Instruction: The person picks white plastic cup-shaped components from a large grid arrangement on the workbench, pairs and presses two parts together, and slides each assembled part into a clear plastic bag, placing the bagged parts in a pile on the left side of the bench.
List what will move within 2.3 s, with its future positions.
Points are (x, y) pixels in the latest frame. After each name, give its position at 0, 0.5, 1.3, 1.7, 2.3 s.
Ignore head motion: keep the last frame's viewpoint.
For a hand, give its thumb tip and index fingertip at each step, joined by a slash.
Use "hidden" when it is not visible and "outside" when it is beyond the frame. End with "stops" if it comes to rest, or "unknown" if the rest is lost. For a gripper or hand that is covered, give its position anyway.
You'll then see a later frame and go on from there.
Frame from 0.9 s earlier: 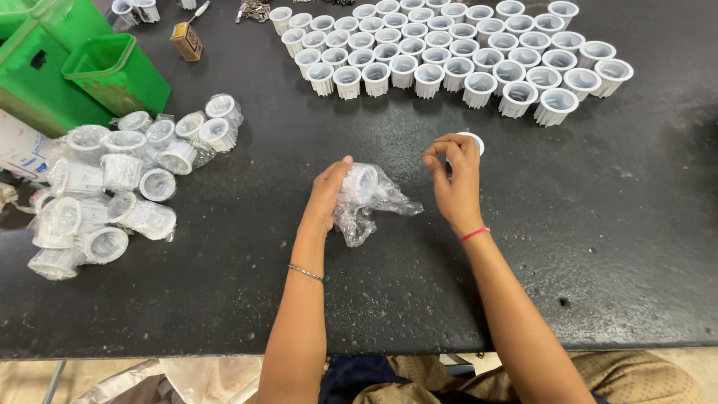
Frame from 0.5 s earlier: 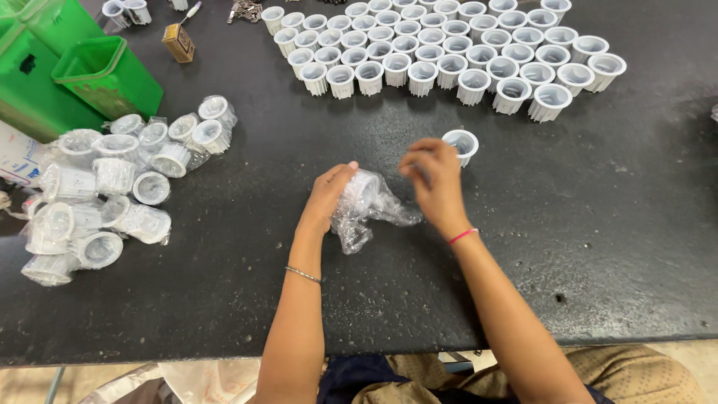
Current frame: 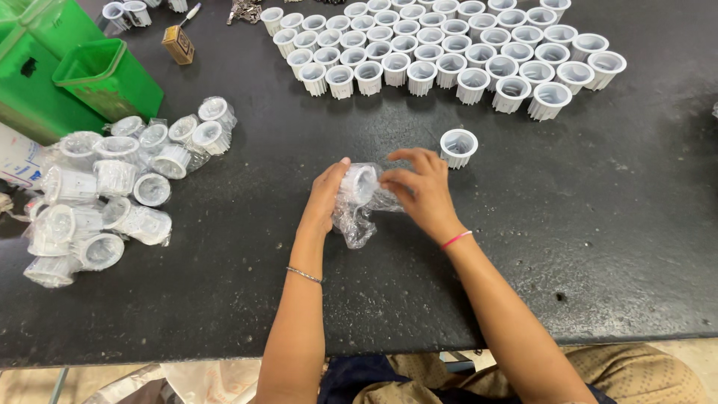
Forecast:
white plastic cup-shaped part: (358, 184) (366, 194) (333, 170) (356, 182) (339, 178)
clear plastic bag: (366, 203) (384, 196) (354, 176) (376, 193) (362, 185)
left hand: (344, 161)/(356, 168) (358, 168)/(368, 175) (312, 152)/(325, 154) (342, 159)/(355, 165) (323, 156)/(334, 160)
right hand: (386, 189)/(384, 179) (426, 153)/(432, 151) (398, 172)/(400, 168) (401, 183)/(407, 154) (421, 157)/(423, 146)

